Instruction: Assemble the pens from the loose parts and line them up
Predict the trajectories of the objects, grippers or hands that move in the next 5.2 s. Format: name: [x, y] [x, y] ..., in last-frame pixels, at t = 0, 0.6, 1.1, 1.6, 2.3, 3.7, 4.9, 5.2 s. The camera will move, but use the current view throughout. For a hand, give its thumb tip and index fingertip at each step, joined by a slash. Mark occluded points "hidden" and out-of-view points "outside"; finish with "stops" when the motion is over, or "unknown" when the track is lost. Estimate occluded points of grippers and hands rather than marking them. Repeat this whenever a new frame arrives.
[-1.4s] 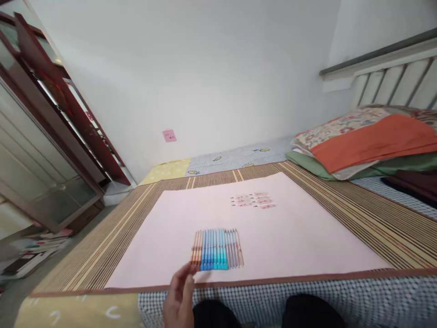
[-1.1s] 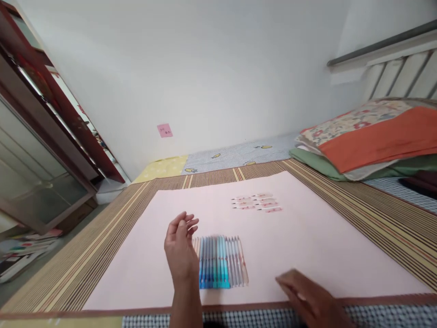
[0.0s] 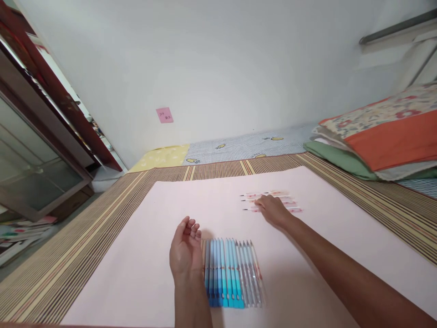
pink patterned pen barrel: [256, 210] [270, 222] stops
white pen refill: [251, 210] [258, 219] [258, 219] [258, 219] [258, 219] hidden [258, 214] [255, 221]
pale pink pen grip section: hidden [265, 214] [225, 220] [224, 220] [225, 220] [238, 228] stops
left hand: [186, 221]/[187, 218] [230, 217]/[230, 218] [223, 221]/[221, 217] [219, 221]/[219, 217] [222, 221]/[223, 219] [239, 219]/[237, 222] [232, 220]/[231, 221] [233, 220]/[233, 221]
right hand: [262, 205]/[260, 211] [264, 215]/[258, 213] [264, 215]/[260, 214] [282, 294]/[273, 285] [275, 275]/[270, 278] [245, 218]/[243, 219] [263, 214]/[262, 218] [262, 223]/[262, 227]

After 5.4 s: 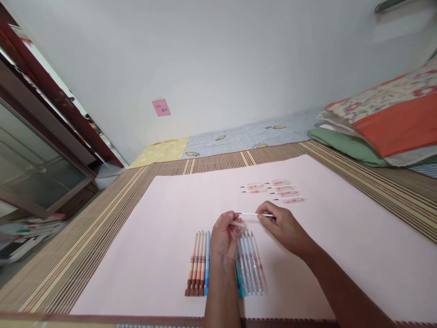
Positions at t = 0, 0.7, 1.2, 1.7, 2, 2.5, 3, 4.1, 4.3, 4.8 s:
pink patterned pen barrel: [269, 216] [269, 216] [269, 216] [269, 216] [269, 216] [269, 216] [269, 216] [271, 205] [272, 207] [270, 209]
white pen refill: [255, 214] [259, 218] [252, 215] [254, 215] [252, 214] [252, 215] [252, 212] [243, 207] [243, 208] [244, 211]
pale pink pen grip section: [237, 223] [232, 215] [226, 212] [230, 214] [232, 215] [243, 216] [240, 214] [230, 214] stops
left hand: [234, 213]/[233, 213] [232, 214]/[229, 209] [222, 212]/[221, 209] [227, 211]/[227, 211] [230, 211]/[229, 213] [245, 213]/[244, 213] [242, 212]/[240, 211] [228, 213]/[228, 213] [228, 213]/[228, 213] [231, 209]/[230, 215]
right hand: [261, 216]/[261, 220] [256, 215]/[255, 221] [258, 217]/[259, 224] [263, 217]/[262, 222] [262, 215]/[260, 220] [259, 217]/[252, 199] [265, 209]/[262, 210] [267, 207]/[266, 207] [266, 208]/[264, 207] [266, 210]/[263, 208]

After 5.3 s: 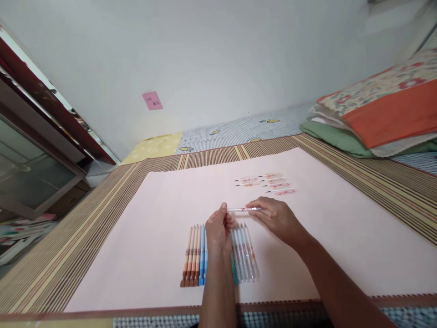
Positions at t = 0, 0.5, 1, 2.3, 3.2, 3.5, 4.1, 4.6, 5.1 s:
pink patterned pen barrel: [251, 210] [252, 213] [254, 210] [256, 209] [252, 211] [250, 212] [241, 214] [238, 216] [239, 221]
pale pink pen grip section: [225, 210] [231, 208] [231, 208] [232, 206] [227, 203] [226, 203] [218, 203] stops
left hand: [227, 202]/[227, 213] [234, 208]/[231, 201] [232, 207]/[229, 203] [234, 206]/[233, 199] [232, 203]/[232, 202] [231, 204]/[232, 201] [223, 202]/[224, 202] stops
right hand: [252, 211]/[247, 209] [255, 213]/[254, 219] [254, 212]/[252, 215] [256, 210]/[253, 212] [250, 211]/[249, 214] [248, 213]/[250, 219] [253, 207]/[244, 210] [248, 225]/[240, 215] [254, 240]/[239, 214]

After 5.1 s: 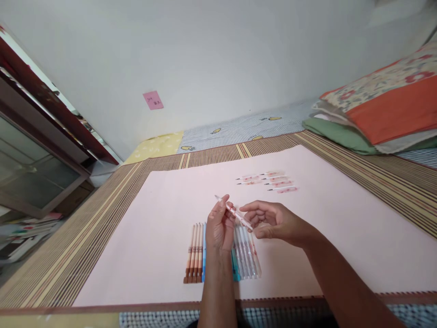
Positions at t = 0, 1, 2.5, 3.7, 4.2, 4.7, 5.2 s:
pink patterned pen barrel: [240, 219] [251, 224] [264, 253] [261, 249] [260, 249] [258, 250] [262, 253]
pale pink pen grip section: [223, 201] [234, 201] [254, 229] stops
left hand: [225, 201]/[227, 197] [243, 206]/[243, 200] [206, 203]/[208, 201] [210, 203]/[212, 201] stops
right hand: [256, 237]/[240, 212] [247, 220]/[250, 218] [265, 248]/[260, 241] [265, 248]/[256, 240] [262, 241]/[252, 224] [258, 237]/[249, 225] [258, 236]/[249, 225]

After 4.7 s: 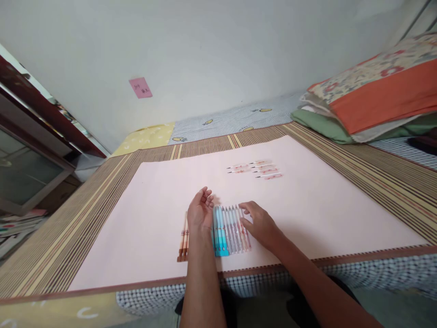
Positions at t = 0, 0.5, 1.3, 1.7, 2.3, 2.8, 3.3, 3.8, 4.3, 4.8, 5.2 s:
left hand: [204, 190]/[205, 188] [204, 190]/[206, 189] [202, 190]/[204, 189] [200, 191]/[202, 189] [201, 191]/[202, 189] [201, 191]/[203, 189] [200, 191]/[201, 189] [200, 191]/[202, 189] [201, 191]/[200, 190] stops
right hand: [245, 218]/[237, 209] [246, 218]/[238, 209] [247, 222]/[240, 213] [244, 252]/[240, 241] [248, 251]/[240, 241] [242, 253]/[236, 244] [257, 227]/[249, 224] [265, 226]/[255, 223] [258, 208]/[256, 210] [244, 168]/[241, 169] [247, 174]/[242, 175]

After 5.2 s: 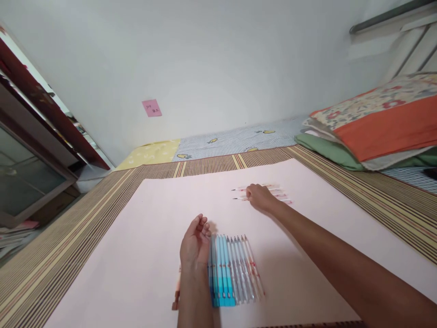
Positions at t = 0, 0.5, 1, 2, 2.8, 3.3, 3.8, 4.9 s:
pink patterned pen barrel: [245, 199] [245, 209] [260, 225] [260, 225] [260, 225] [260, 225] [260, 225] hidden
white pen refill: [241, 199] [241, 207] [252, 219] [255, 219] [251, 217] [253, 206] [268, 244] [259, 216]
pale pink pen grip section: hidden hidden [255, 210] [199, 214] [218, 216] [219, 216] [220, 219] [236, 226]
left hand: [200, 219]/[201, 216] [201, 218]/[202, 215] [216, 216]/[216, 214] [196, 219]/[198, 216] [212, 218]/[211, 215] [214, 216]/[212, 212] [215, 217]/[215, 217] [237, 218]/[234, 220]
right hand: [253, 197]/[248, 198] [253, 210]/[248, 211] [259, 213]/[257, 215] [270, 219]/[268, 224] [260, 217]/[259, 220] [260, 210]/[258, 212] [272, 244]/[274, 252] [253, 216]/[250, 221]

